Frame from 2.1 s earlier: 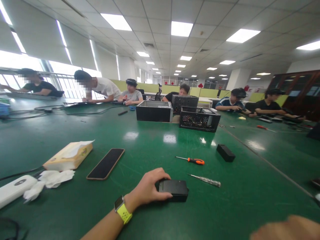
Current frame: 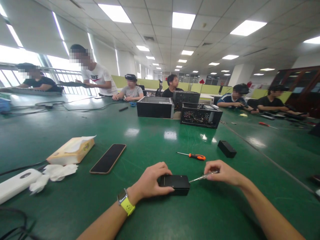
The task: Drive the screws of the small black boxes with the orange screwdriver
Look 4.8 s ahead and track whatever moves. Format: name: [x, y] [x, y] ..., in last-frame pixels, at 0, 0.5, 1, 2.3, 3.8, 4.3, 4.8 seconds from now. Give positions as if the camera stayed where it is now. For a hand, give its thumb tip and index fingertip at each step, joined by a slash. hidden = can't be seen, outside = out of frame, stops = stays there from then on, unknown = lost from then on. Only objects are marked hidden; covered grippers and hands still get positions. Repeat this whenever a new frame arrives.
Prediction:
clear tester screwdriver: [205, 177] [204, 177] [198, 184] [200, 171] stops
small black box: [175, 185] [175, 184] [175, 184] [179, 182] [215, 155] stops
small black box: [227, 149] [227, 149] [227, 149] [227, 149] [230, 149] [172, 183] [173, 182]
left hand: [173, 191]/[172, 178] [173, 191]/[172, 179] [173, 192]/[172, 178] [173, 185]/[172, 169] [169, 174]/[169, 166] [175, 191]/[173, 169] [174, 188]/[173, 175]
right hand: [206, 178]/[206, 177] [206, 179]/[206, 178] [198, 189]/[199, 187] [182, 188]/[181, 175] [230, 148]/[236, 150] [182, 193]/[178, 178] [215, 148]/[205, 148]

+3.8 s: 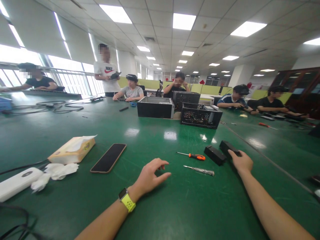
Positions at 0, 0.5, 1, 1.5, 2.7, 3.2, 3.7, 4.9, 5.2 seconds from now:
orange-handled screwdriver: [194, 156] [194, 156] [194, 156] [194, 156] [205, 152] [194, 150] [189, 156] [190, 159] [194, 162]
small black box: [215, 155] [215, 155] [216, 154] [233, 153] stops
small black box: [230, 150] [172, 182] stops
left hand: [169, 174]/[169, 166] [174, 191]/[173, 169] [174, 188]/[173, 175] [174, 189]/[172, 175] [175, 186]/[172, 175] [175, 187]/[172, 174] [174, 187]/[173, 174] [175, 189]/[174, 174] [175, 191]/[174, 173]
right hand: [229, 149]/[236, 150] [182, 193]/[178, 178] [215, 148]/[205, 149] [223, 148]/[220, 150] [214, 146]/[212, 151] [199, 133]/[200, 140] [194, 142]/[194, 147] [196, 152]/[194, 146] [194, 151]/[194, 147]

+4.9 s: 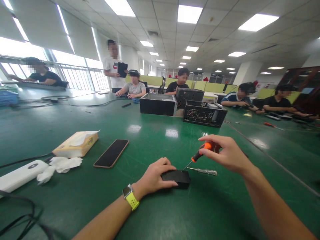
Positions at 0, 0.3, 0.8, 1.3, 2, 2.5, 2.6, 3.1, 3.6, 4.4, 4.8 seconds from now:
orange-handled screwdriver: [197, 157] [200, 161] [192, 154] [187, 159] [187, 166] [190, 169] [189, 167] [186, 163] stops
right hand: [201, 150]/[198, 144] [199, 148]/[199, 145] [195, 144]/[195, 139] [191, 148]/[190, 143] [191, 162]/[189, 155] [188, 160]/[190, 153] [187, 160]/[189, 152] [195, 153]/[190, 144] [195, 151]/[192, 144] [193, 153]/[190, 146] [193, 156]/[190, 148]

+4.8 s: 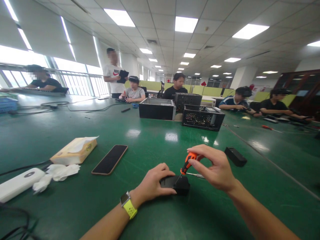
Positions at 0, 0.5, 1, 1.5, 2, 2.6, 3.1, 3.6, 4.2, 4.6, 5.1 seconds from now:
orange-handled screwdriver: [185, 169] [185, 169] [184, 171] [185, 171] [186, 171] [187, 169] [188, 165] [191, 162] [207, 158] [202, 163] [203, 163]
left hand: [176, 195]/[176, 177] [176, 194]/[176, 177] [176, 193]/[176, 176] [176, 193]/[176, 177] [176, 193]/[177, 176] [176, 192]/[177, 176] [176, 190]/[176, 178] stops
right hand: [191, 161]/[187, 153] [191, 161]/[187, 152] [191, 167]/[184, 157] [191, 167]/[184, 155] [191, 166]/[185, 155] [191, 162]/[187, 153] [189, 164]/[185, 154] [193, 172]/[186, 162] [214, 155]/[212, 158] [207, 163]/[205, 161] [207, 162]/[206, 160]

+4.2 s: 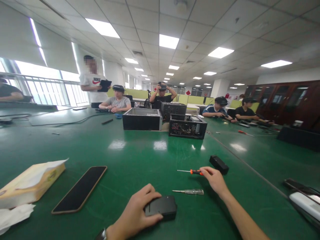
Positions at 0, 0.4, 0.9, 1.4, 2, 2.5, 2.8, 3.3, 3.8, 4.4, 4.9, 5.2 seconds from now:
orange-handled screwdriver: [194, 172] [190, 178] [190, 179] [189, 182] stops
clear tester screwdriver: [190, 191] [190, 191] [190, 191] [189, 191] [195, 200] [194, 198] [194, 199] [186, 205] [185, 207] [186, 200] stops
small black box: [161, 208] [162, 215] [159, 225] [158, 230] [159, 228] [158, 229] [157, 229] [157, 229] [155, 223] [157, 225] [192, 185] [212, 173]
left hand: [162, 216]/[163, 199] [162, 214]/[163, 198] [162, 215]/[163, 199] [163, 215]/[162, 200] [164, 214]/[162, 199] [165, 214]/[162, 200] [164, 214]/[162, 200] [163, 215]/[162, 200] [161, 213]/[160, 198] [162, 217]/[161, 200] [155, 197]/[154, 183] [154, 194]/[154, 184]
right hand: [200, 167]/[198, 170] [194, 176]/[193, 173] [194, 175]/[194, 172] [195, 194]/[199, 192] [202, 199]/[202, 195] [202, 197]/[202, 193] [201, 198]/[202, 194] [190, 204]/[194, 200] [191, 206]/[194, 205] [167, 218]/[167, 194] [194, 174]/[196, 170] [210, 164]/[216, 165]

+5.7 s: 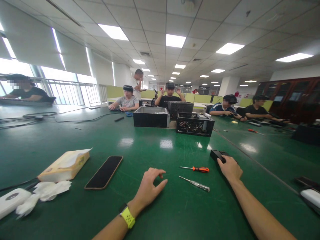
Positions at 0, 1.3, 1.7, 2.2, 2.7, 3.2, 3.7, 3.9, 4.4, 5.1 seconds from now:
small black box: [225, 155] [225, 155] [233, 159] [213, 157] [214, 155] [170, 188] stops
small black box: [219, 158] [223, 157] [226, 157] stops
left hand: [166, 180]/[166, 174] [166, 181]/[167, 179] [166, 181]/[167, 179] [166, 181]/[166, 180] [168, 185]/[169, 173] [171, 194]/[168, 180] [170, 194]/[169, 181] stops
right hand: [220, 158]/[222, 156] [225, 158]/[228, 158] [235, 162]/[238, 159] [213, 158]/[215, 153] [213, 159]/[213, 153] [183, 181]/[182, 181] [206, 164]/[203, 166] [203, 166]/[200, 166] [201, 166]/[197, 165] [203, 166]/[199, 163]

